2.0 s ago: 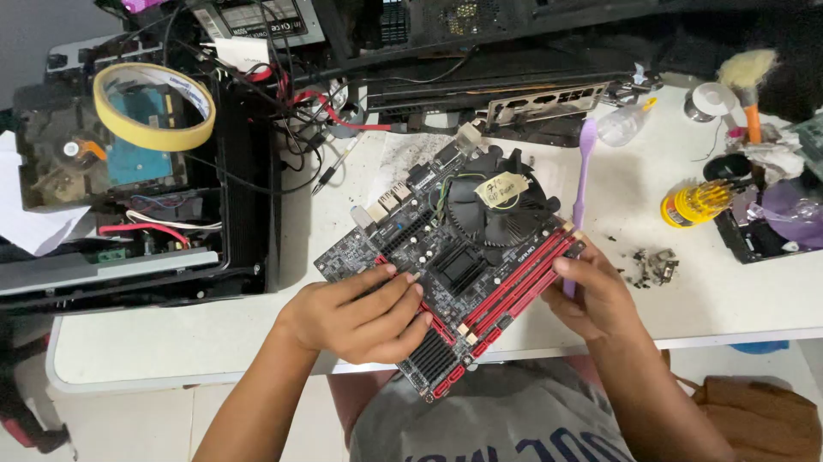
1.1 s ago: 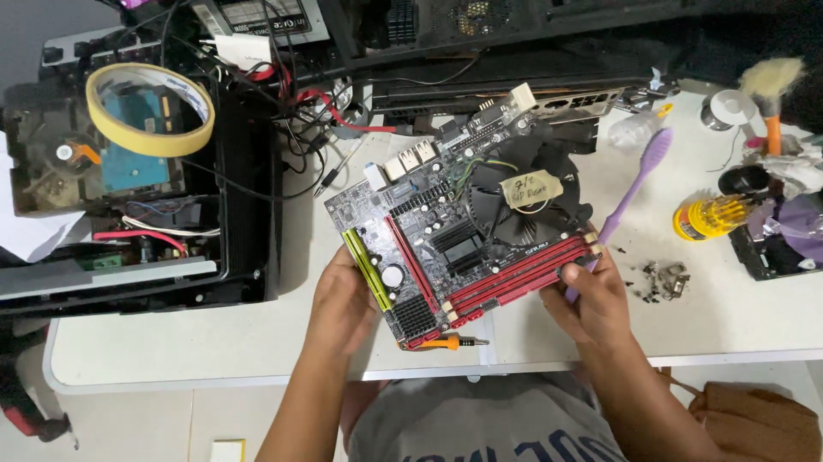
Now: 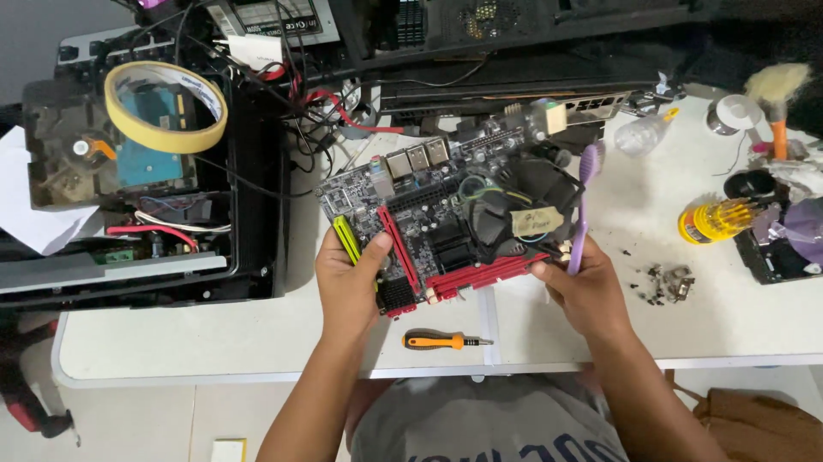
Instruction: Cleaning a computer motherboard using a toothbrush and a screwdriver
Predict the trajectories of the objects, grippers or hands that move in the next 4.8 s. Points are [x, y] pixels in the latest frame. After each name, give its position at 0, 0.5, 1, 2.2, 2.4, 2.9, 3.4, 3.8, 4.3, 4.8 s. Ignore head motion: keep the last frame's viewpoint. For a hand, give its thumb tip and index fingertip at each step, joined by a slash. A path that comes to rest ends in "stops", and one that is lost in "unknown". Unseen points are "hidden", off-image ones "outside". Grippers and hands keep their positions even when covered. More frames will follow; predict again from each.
black motherboard with fan and red slots: [447, 212] [499, 255] [490, 277] [471, 248] [467, 241] [341, 164] [354, 178] [405, 178] [427, 207] [433, 219]
purple toothbrush: [583, 212] [598, 172] [614, 187] [604, 217] [594, 209] [562, 286] [555, 292] [563, 294] stops
orange and black screwdriver: [446, 340] [446, 340] [446, 340] [446, 340] [446, 340] [446, 340] [446, 340] [446, 340] [459, 359] [536, 273]
left hand: [390, 233]/[368, 215] [434, 310]/[447, 302] [456, 369]/[457, 361] [385, 274]/[388, 259] [361, 261]/[390, 251] [232, 240]/[259, 209] [262, 229]/[277, 195] [310, 209]/[326, 193] [341, 219]/[361, 207] [362, 227]/[372, 227]
right hand: [534, 266]/[549, 244] [584, 261]/[558, 237] [587, 257]/[563, 233] [566, 229]/[547, 202] [573, 224]/[555, 196] [565, 302]/[572, 298] [543, 298]/[547, 268] [509, 301]/[510, 290] [472, 355]/[446, 349] [514, 274]/[551, 260]

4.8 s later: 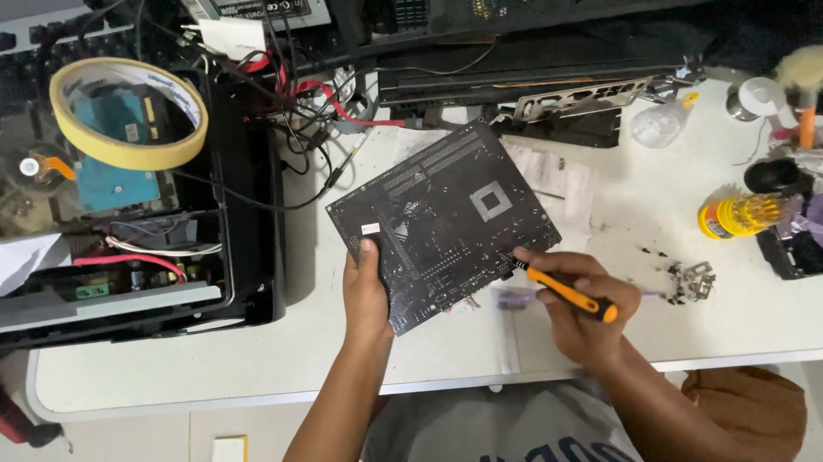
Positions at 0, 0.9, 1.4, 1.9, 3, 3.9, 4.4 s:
orange and black screwdriver: [563, 290] [543, 245] [544, 246] [536, 246] [528, 248] [533, 244] [548, 225]
left hand: [365, 239]/[375, 237] [392, 238]/[381, 238] [390, 240]/[379, 240] [389, 241]/[378, 237] [391, 239]/[381, 234] [405, 239]/[392, 236] [406, 240]/[388, 222]
right hand: [539, 291]/[583, 279] [532, 248]/[562, 230] [530, 250]/[561, 232] [521, 247]/[551, 228] [501, 248]/[536, 231] [502, 246]/[533, 228] [523, 232]/[548, 207]

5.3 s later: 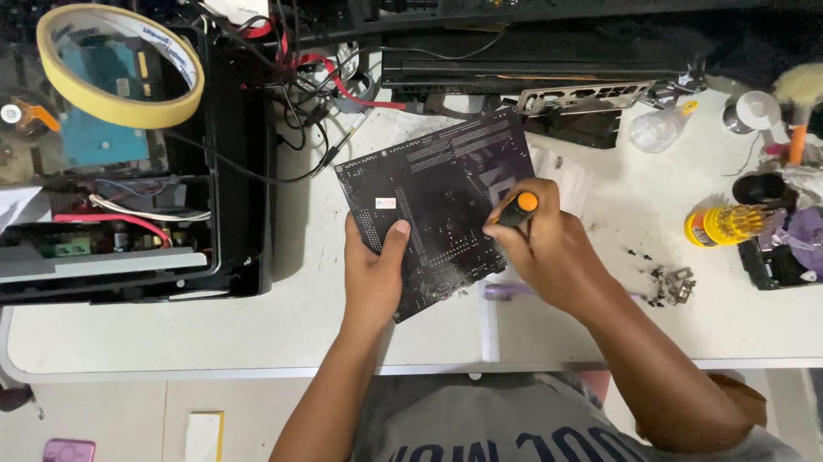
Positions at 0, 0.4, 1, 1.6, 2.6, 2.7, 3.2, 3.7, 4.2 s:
black motherboard with fan and red slots: [440, 212] [444, 214] [410, 158] [483, 258] [471, 259] [474, 259] [471, 253] [466, 259] [458, 252]
orange and black screwdriver: [513, 213] [519, 217] [672, 213] [661, 242] [556, 232] [543, 230] [523, 242] [538, 248] [554, 255]
left hand: [402, 224]/[385, 202] [403, 220]/[388, 201] [385, 238]/[319, 186] [451, 309]/[458, 316] [472, 283]/[472, 296] [471, 286]/[471, 298] [468, 291]/[471, 300] [455, 296]/[457, 305] [416, 325]/[433, 291]
right hand: [488, 231]/[513, 200] [493, 232]/[518, 203] [672, 206]/[698, 199] [658, 235]/[682, 233] [523, 245]/[516, 186] [521, 245]/[509, 197] [520, 251]/[483, 215] [525, 246]/[492, 222] [550, 266]/[555, 237]

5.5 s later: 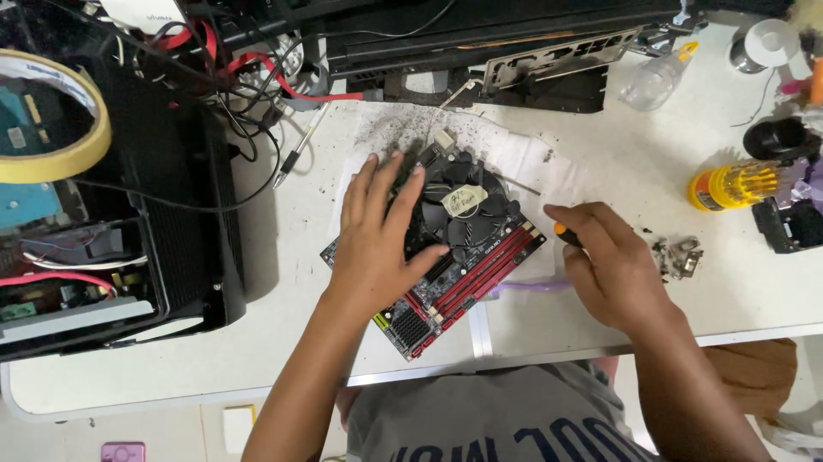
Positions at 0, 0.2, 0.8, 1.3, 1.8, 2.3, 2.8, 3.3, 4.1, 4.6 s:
black motherboard with fan and red slots: [433, 244] [430, 243] [430, 246] [424, 245] [420, 249] [416, 250] [419, 252] [416, 257] [415, 259] [428, 263]
orange and black screwdriver: [572, 236] [559, 237] [547, 242] [522, 254] [534, 252] [532, 253] [524, 313] [535, 312] stops
left hand: [446, 242]/[421, 171] [429, 247]/[398, 171] [444, 278]/[402, 179] [441, 279]/[396, 184] [418, 255]/[391, 194] [393, 232]/[396, 220] [391, 229]/[393, 217] [380, 232]/[390, 216] [382, 233]/[383, 211] [362, 213]/[355, 190]
right hand: [579, 243]/[553, 210] [543, 239]/[538, 196] [507, 241]/[510, 193] [504, 248]/[493, 204] [497, 253]/[499, 205] [491, 264]/[495, 222] [492, 330]/[486, 322] [419, 224]/[401, 222] [397, 218]/[393, 214] [515, 245]/[515, 225]

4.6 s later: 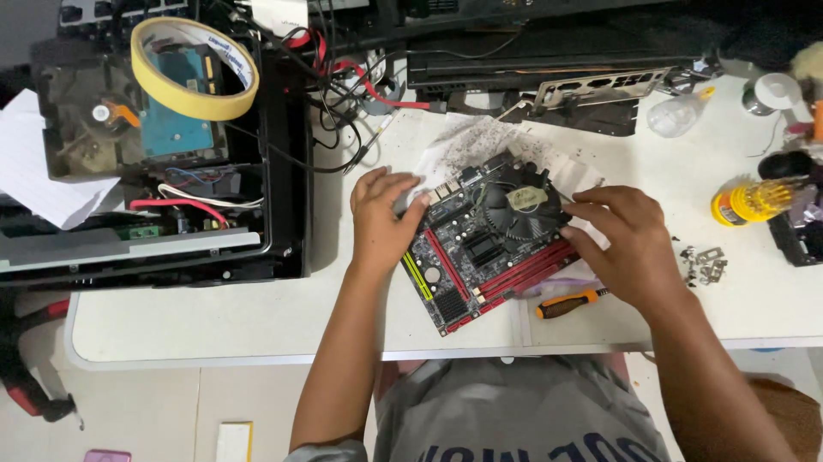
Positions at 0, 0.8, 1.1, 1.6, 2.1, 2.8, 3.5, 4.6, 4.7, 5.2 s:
black motherboard with fan and red slots: [482, 241] [482, 240] [483, 226] [488, 206] [493, 205] [506, 205] [378, 140] [344, 137] [335, 136] [350, 136]
dusty white paper sheet: [502, 148] [502, 148] [502, 148] [502, 148] [502, 148] [502, 148] [502, 148] [518, 201] [512, 194] [505, 185]
left hand: [427, 196]/[420, 178] [431, 212]/[421, 192] [428, 198]/[418, 180] [442, 204]/[423, 190] [453, 209]/[431, 195] [456, 199]/[445, 175] [321, 200]/[292, 198] [297, 216]/[259, 223] [288, 219]/[248, 225] [298, 208]/[271, 211]
right hand: [565, 226]/[567, 206] [563, 227]/[567, 224] [572, 215]/[575, 214] [582, 192]/[583, 193] [587, 199]/[588, 193] [603, 188]/[605, 180] [595, 266]/[570, 255] [502, 133]/[470, 139] [467, 130]/[448, 136] [497, 176]/[468, 180]

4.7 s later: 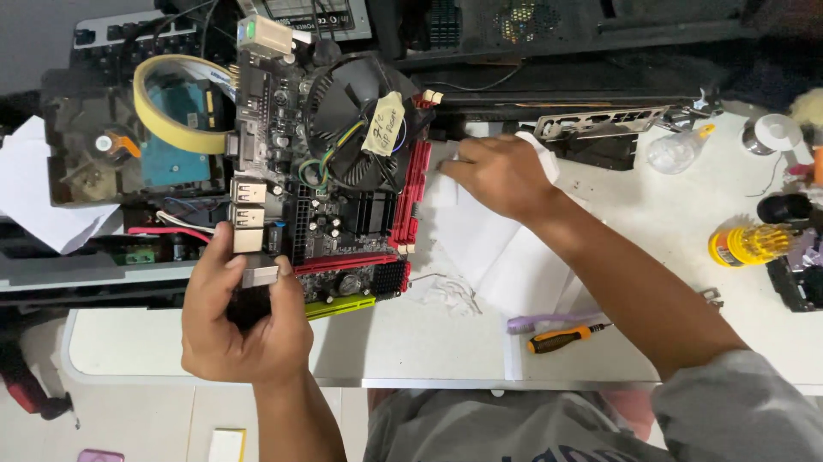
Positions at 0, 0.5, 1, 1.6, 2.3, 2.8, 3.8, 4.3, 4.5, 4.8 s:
black motherboard with fan and red slots: [328, 180] [344, 180] [325, 183] [396, 178] [470, 237] [472, 253] stops
purple toothbrush: [579, 317] [579, 317] [579, 317] [579, 317] [579, 317] [579, 317] [602, 293] [620, 290] [662, 313] [591, 277]
orange and black screwdriver: [567, 336] [567, 336] [567, 336] [567, 336] [566, 335] [569, 330] [584, 231] stops
dusty white paper sheet: [504, 231] [495, 224] [504, 226] [535, 238] stops
small crumpled dirty tissue: [449, 294] [449, 294] [449, 294] [517, 269] [701, 191] stops
left hand: [278, 261]/[238, 268] [289, 250]/[262, 253] [276, 261]/[237, 270] [344, 230]/[318, 231] [411, 229]/[404, 214] [420, 266]/[404, 242] [433, 232]/[434, 206] [441, 242]/[444, 220] stops
right hand: [464, 162]/[445, 167] [492, 210]/[463, 213] [456, 254]/[432, 219] [509, 268]/[509, 267] [578, 335]/[571, 328] [579, 338]/[569, 319] [588, 307]/[575, 308] [580, 290]/[569, 279] [613, 312]/[597, 287] [592, 288]/[552, 263]

